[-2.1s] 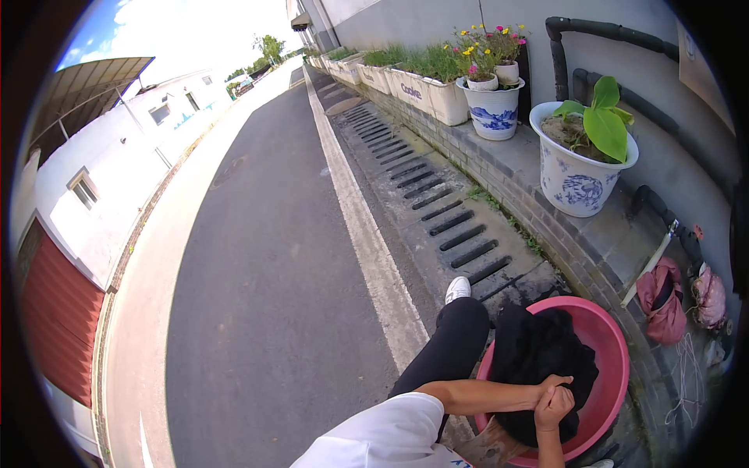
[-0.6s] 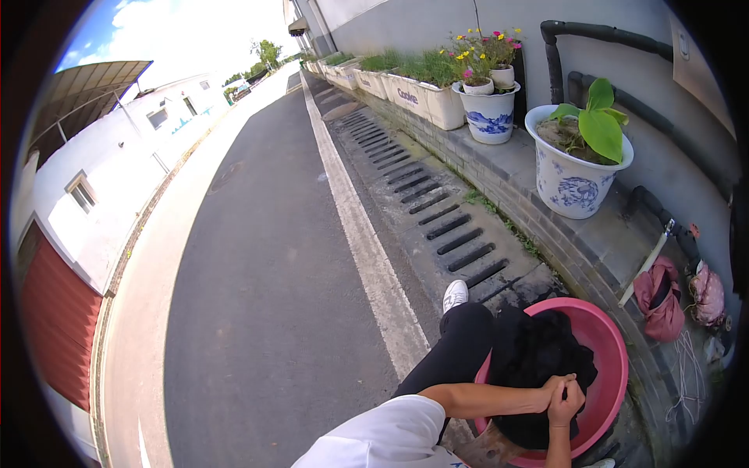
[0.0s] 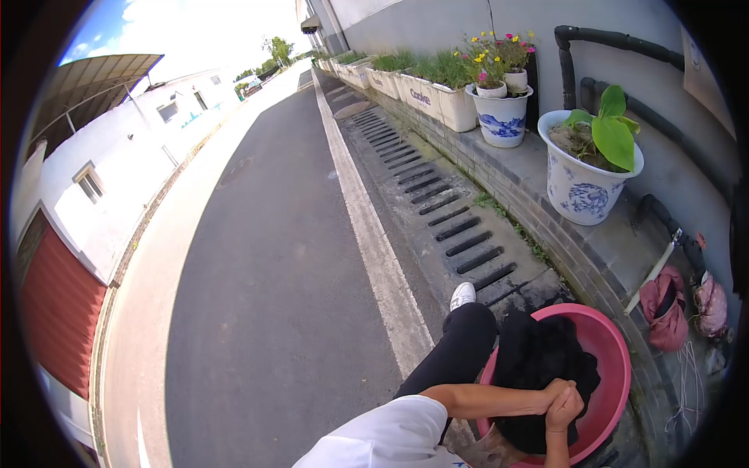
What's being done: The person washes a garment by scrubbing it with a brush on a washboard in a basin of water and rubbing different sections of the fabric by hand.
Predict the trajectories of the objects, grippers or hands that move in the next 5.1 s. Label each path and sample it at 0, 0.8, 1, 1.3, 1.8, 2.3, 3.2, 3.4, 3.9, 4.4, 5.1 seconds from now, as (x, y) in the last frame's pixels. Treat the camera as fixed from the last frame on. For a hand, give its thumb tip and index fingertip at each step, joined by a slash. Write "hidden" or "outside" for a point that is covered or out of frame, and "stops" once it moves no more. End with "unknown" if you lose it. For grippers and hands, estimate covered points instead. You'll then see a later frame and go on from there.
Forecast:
black garment: (541, 369) (541, 386) (546, 385) (547, 382) (542, 366) (553, 370) (573, 388) (570, 388) stops
left hand: (573, 385)/(574, 399) (590, 366)/(587, 358) (591, 359)/(588, 354) (587, 355)/(582, 357) (576, 370)/(579, 379) (567, 396)/(568, 407) (586, 349)/(584, 348) (582, 353)/(580, 351) (588, 364)/(586, 365) (577, 355)/(571, 360) (567, 386)/(571, 373)
right hand: (571, 385)/(565, 391) (572, 411)/(583, 407) (591, 410)/(596, 409) (609, 387)/(603, 391) (554, 386)/(553, 396) (594, 377)/(585, 392) (603, 411)/(596, 416) (604, 405)/(596, 410) (584, 404)/(584, 399) (610, 414)/(605, 409) (593, 414)/(596, 408)

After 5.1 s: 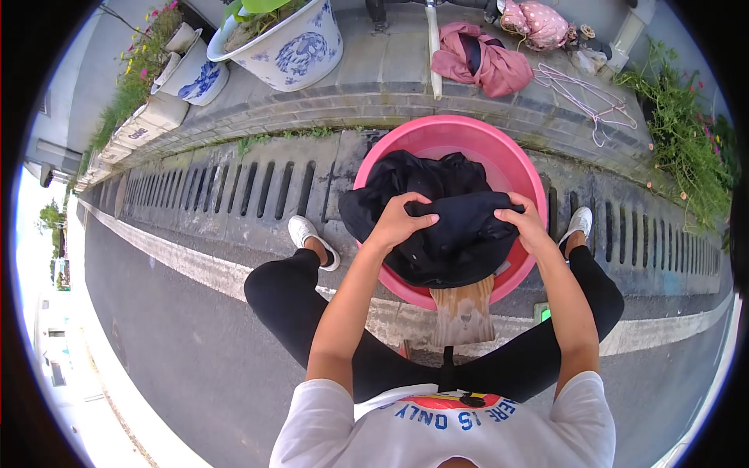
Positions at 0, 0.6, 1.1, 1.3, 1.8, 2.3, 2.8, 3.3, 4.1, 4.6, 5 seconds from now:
left hand: (436, 218)/(429, 203) (411, 195)/(409, 199) (414, 193)/(411, 200) (409, 199)/(406, 204) (433, 209)/(431, 213) (429, 202)/(431, 205) (422, 185)/(427, 192) (424, 177)/(427, 189) (442, 219)/(454, 223) (418, 221)/(413, 224) (400, 273)/(407, 265)
right hand: (497, 213)/(495, 204) (503, 201)/(503, 203) (505, 202)/(504, 204) (500, 214)/(499, 213) (475, 224)/(469, 220) (486, 208)/(490, 217) (487, 202)/(489, 212) (482, 187)/(480, 189) (426, 243)/(440, 251) (525, 171)/(531, 173) (497, 276)/(490, 263)

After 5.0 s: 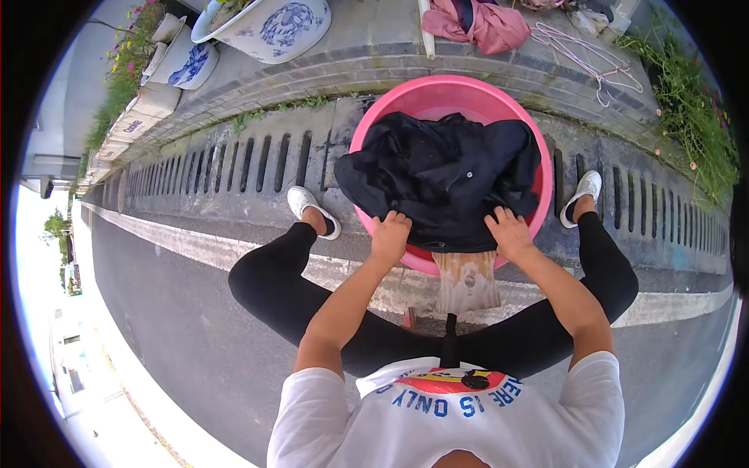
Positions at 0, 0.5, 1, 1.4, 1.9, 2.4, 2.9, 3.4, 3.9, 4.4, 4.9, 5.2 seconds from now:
black garment: (442, 180) (455, 176) (461, 176) (457, 175) (450, 182) (448, 202) (449, 196) (452, 175) (456, 191) (450, 187) stops
left hand: (400, 237)/(407, 228) (377, 153)/(383, 148) (464, 135)/(468, 108) (467, 212)/(458, 182) (427, 189)/(434, 178) (415, 168)/(407, 171) (391, 114)/(389, 118) (417, 56)/(407, 66) (437, 137)/(433, 127) (399, 148)/(386, 147) (363, 134)/(366, 134) (352, 66)/(351, 80)
right hand: (501, 238)/(494, 224) (522, 202)/(511, 202) (482, 252)/(473, 248) (507, 197)/(521, 179) (489, 186)/(478, 176) (491, 237)/(489, 239) (481, 220)/(490, 228) (478, 238)/(463, 244) (489, 231)/(486, 237) (475, 238)/(486, 223) (488, 252)/(480, 234) (492, 256)/(480, 232)

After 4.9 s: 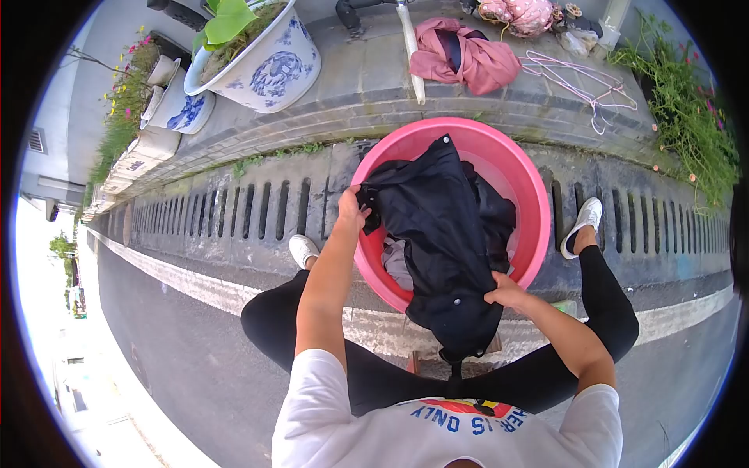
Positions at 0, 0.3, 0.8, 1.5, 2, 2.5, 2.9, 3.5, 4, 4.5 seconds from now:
black garment: (445, 236) (445, 242) (453, 250) (412, 233) (435, 249) (434, 249) (436, 253) (448, 249) (460, 243) (442, 254)
green soap bar: (557, 318) (557, 318) (557, 318) (557, 318) (557, 318) (557, 318) (557, 318) hidden hidden (594, 321)
left hand: (358, 187)/(361, 186) (340, 126)/(340, 141) (403, 216)/(397, 195) (397, 312)/(409, 293) (418, 351)/(442, 328) (433, 351)/(460, 329) (435, 354)/(459, 332) (458, 352)/(470, 318) (460, 349)/(472, 316) (457, 350)/(462, 326)
right hand: (486, 301)/(478, 282) (490, 306)/(478, 281) (482, 271)/(497, 268) (414, 134)/(411, 138) (487, 204)/(498, 195) (432, 244)/(442, 212) (496, 256)/(489, 244) (569, 317)/(567, 314) (554, 324)/(565, 318) (584, 317)/(589, 320)

